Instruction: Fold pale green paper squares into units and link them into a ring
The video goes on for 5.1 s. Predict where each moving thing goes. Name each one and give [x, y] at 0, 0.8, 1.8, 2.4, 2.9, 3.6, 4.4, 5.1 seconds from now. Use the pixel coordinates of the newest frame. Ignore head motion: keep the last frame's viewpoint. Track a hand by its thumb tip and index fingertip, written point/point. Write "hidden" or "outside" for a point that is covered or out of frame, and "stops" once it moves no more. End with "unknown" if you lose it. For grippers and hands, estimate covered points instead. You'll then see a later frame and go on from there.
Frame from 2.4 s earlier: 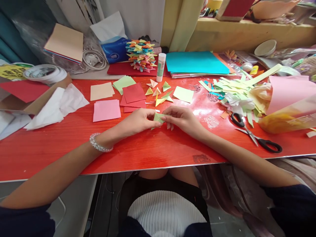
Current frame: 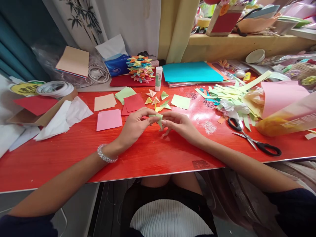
folded pale green paper unit: [159, 120] [160, 120] [158, 125] [161, 126] [165, 128] [164, 120] [164, 123] [163, 122]
left hand: [161, 117]/[160, 118] [161, 118]/[159, 121] [161, 120]/[160, 124] [161, 121]/[163, 122] [163, 128]/[169, 123] [162, 122]/[160, 121] [160, 123]/[158, 124] [159, 121]/[156, 125]
right hand: [160, 123]/[159, 120] [158, 125]/[162, 131] [160, 124]/[160, 127] [161, 125]/[162, 129] [164, 125]/[166, 131] [163, 125]/[160, 126] [163, 124]/[165, 131] [162, 124]/[164, 131]

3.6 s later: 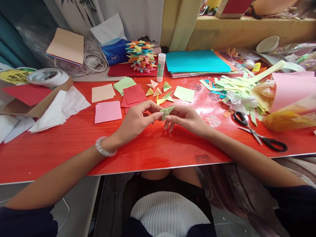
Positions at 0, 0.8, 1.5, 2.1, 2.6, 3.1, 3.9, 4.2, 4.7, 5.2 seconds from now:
folded pale green paper unit: [166, 112] [167, 116] [166, 115] [168, 110] [168, 110] [164, 110] [159, 117] [156, 113] [162, 116] [158, 81]
left hand: [165, 114]/[162, 113] [162, 115]/[161, 116] [161, 114]/[158, 117] [163, 111]/[164, 113] [162, 111]/[163, 114] [162, 111]/[160, 113] [160, 115]/[154, 120] [163, 113]/[157, 119] [163, 110]/[160, 113] [160, 72]/[157, 78]
right hand: [165, 118]/[162, 119] [165, 117]/[168, 124] [165, 116]/[166, 125] [167, 111]/[165, 116] [167, 112]/[166, 117] [162, 117]/[166, 123] [159, 123]/[164, 131] [159, 122]/[162, 130] [168, 120]/[173, 128] [181, 98]/[182, 91]

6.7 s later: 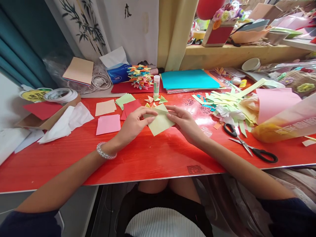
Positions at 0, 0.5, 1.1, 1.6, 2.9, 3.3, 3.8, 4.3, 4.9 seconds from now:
pale green paper square: [161, 120] [160, 117] [162, 121] [162, 123] [159, 131] [160, 130] [163, 132] [163, 128] [162, 126]
left hand: [156, 116]/[158, 116] [157, 116]/[158, 108] [150, 122]/[161, 123] [161, 121]/[160, 126] [160, 120]/[154, 124] [159, 120]/[156, 123] [165, 129]/[155, 134] [163, 127]/[161, 130] [155, 127]/[153, 132]
right hand: [166, 113]/[163, 108] [164, 116]/[159, 119] [165, 116]/[163, 115] [162, 117]/[164, 123] [159, 123]/[167, 133] [160, 122]/[166, 132] [158, 122]/[162, 126] [164, 116]/[168, 123] [165, 115]/[169, 122]

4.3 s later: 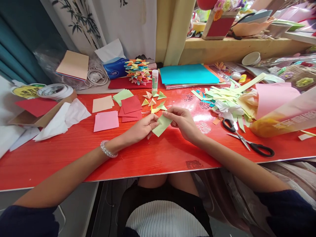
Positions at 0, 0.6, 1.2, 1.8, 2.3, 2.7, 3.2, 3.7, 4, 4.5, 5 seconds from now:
pale green paper square: [162, 124] [161, 122] [158, 122] [158, 122] [160, 124] [164, 127] [162, 130] [163, 131] [164, 134] [164, 131] [161, 123]
left hand: [162, 123]/[160, 126] [153, 123]/[152, 128] [165, 128]/[164, 112] [158, 114]/[158, 109] [154, 117]/[160, 111] [159, 122]/[165, 115] [162, 121]/[160, 127] [163, 123]/[157, 130] [163, 123]/[157, 131] [163, 123]/[160, 127] [158, 116]/[153, 122]
right hand: [163, 112]/[167, 119] [164, 111]/[168, 118] [159, 115]/[171, 122] [162, 112]/[159, 116] [163, 111]/[160, 118] [162, 110]/[162, 119] [161, 115]/[168, 125] [160, 116]/[161, 124] [160, 119]/[161, 125] [161, 116]/[163, 123] [162, 114]/[159, 106]

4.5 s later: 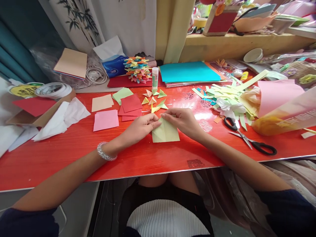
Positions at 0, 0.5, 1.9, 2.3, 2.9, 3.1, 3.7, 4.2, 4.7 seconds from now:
pale green paper square: [165, 130] [161, 122] [160, 131] [160, 131] [160, 135] [160, 139] [156, 127] [161, 109] [161, 116]
left hand: [164, 122]/[160, 127] [159, 115]/[153, 121] [161, 121]/[156, 127] [163, 123]/[157, 128] [161, 129]/[155, 132] [163, 133]/[159, 133] [156, 114]/[152, 120] [159, 118]/[154, 122] [156, 115]/[150, 113]
right hand: [162, 115]/[164, 122] [163, 113]/[159, 104] [160, 122]/[158, 129] [159, 127]/[161, 130] [160, 132]/[163, 134] [159, 133]/[163, 137] [160, 127]/[172, 131] [160, 116]/[161, 118] [157, 120]/[155, 118]

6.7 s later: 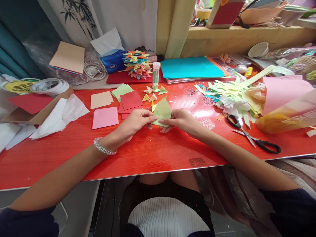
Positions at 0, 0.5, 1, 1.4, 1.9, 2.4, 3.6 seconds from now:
left hand: [163, 117]/[156, 123] [161, 113]/[157, 118] [162, 118]/[157, 124] [165, 120]/[158, 124] [161, 113]/[158, 113] [160, 110]/[160, 106] [156, 109]/[160, 107]
right hand: [157, 124]/[158, 123] [156, 123]/[159, 125] [160, 115]/[162, 120] [160, 116]/[161, 120] [157, 120]/[159, 123] [165, 108]/[162, 110] [168, 108]/[164, 106]

